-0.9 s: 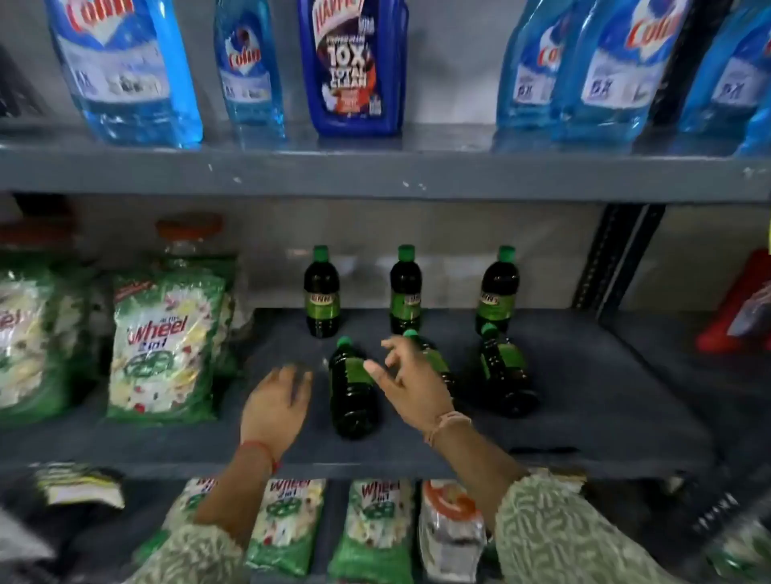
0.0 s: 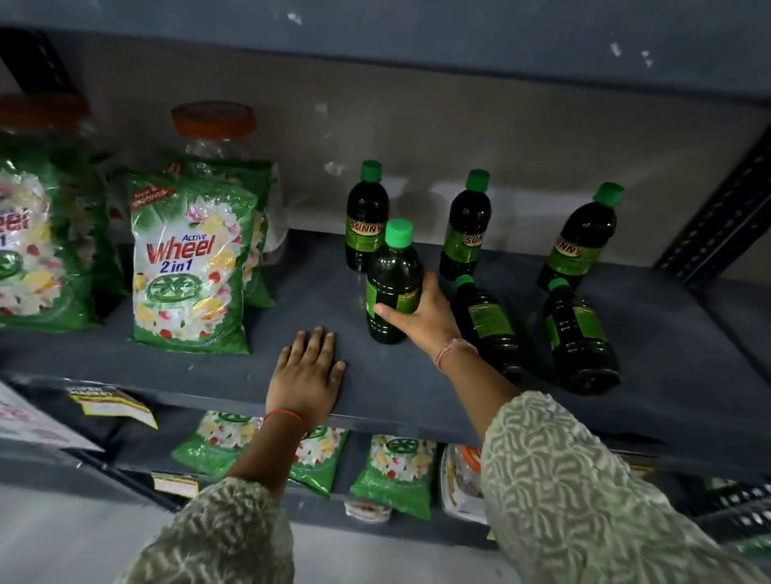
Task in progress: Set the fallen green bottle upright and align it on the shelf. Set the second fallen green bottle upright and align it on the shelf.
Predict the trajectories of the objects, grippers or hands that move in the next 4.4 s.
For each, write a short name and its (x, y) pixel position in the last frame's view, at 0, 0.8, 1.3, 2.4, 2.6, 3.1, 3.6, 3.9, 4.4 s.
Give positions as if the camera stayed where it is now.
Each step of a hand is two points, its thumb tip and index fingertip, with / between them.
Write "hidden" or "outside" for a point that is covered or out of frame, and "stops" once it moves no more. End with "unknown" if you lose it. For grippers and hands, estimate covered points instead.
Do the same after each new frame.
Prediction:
dark Sunny bottle with green cap: (393, 287) (391, 291) (397, 292) (390, 343) stops
dark Sunny bottle with green cap: (487, 328) (487, 328) (487, 328) (487, 328) (487, 328) (480, 328) (483, 299) stops
right hand: (371, 310)/(407, 269) (363, 261)/(411, 236) (379, 279)/(404, 252) (373, 389)/(393, 355) (365, 399)/(396, 354) (453, 314)/(469, 316) (450, 293)/(525, 268) (448, 279)/(524, 253) (462, 282)/(488, 260)

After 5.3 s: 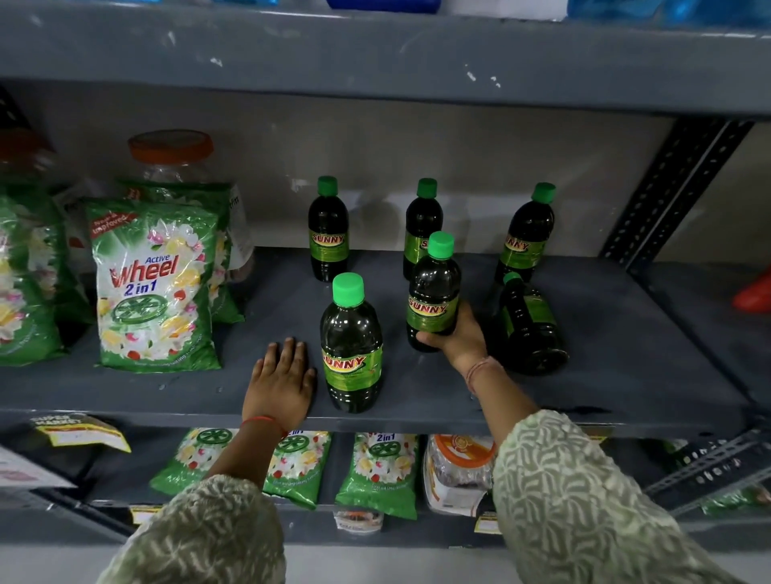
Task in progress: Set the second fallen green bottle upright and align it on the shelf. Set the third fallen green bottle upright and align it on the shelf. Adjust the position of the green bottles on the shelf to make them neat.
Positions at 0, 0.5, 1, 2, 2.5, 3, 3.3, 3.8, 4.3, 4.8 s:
dark Sunny bottle with green cap: (432, 295) (425, 351) (425, 351) stops
dark Sunny bottle with green cap: (530, 323) (530, 323) (527, 325) (496, 298) (495, 300) (489, 302) (488, 303) (492, 336) (498, 346) (494, 348)
left hand: (311, 368)/(300, 338) (309, 366)/(298, 338) (309, 366)/(297, 337) (309, 366)/(299, 335) (309, 366)/(297, 337) (309, 365)/(298, 335) (309, 366)/(297, 336) (309, 366)/(297, 336) (305, 360)/(290, 335) (445, 416)/(386, 386)
right hand: (417, 337)/(441, 304) (410, 400)/(425, 357) (507, 306)/(548, 318) (469, 317)/(512, 293) (462, 309)/(522, 273) (459, 340)/(512, 296) (478, 354)/(502, 315) (470, 387)/(497, 353) (472, 400)/(501, 364) (464, 406)/(508, 360)

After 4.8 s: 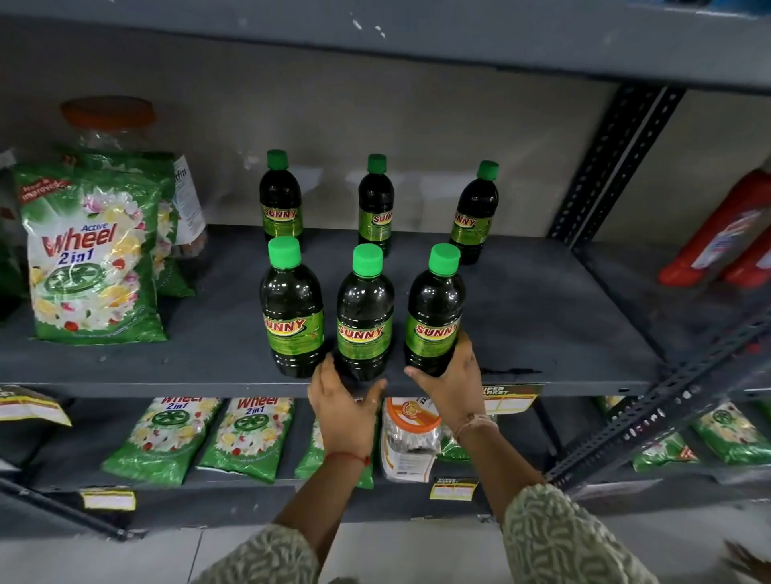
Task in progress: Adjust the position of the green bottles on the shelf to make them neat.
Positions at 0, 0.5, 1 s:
dark Sunny bottle with green cap: (364, 315) (406, 318) (414, 317)
dark Sunny bottle with green cap: (434, 313) (539, 322) (552, 321)
left hand: (387, 378)/(333, 352) (420, 374)/(381, 358) (367, 379)/(288, 356)
right hand: (406, 368)/(450, 326) (502, 372)/(538, 339) (455, 405)/(497, 371)

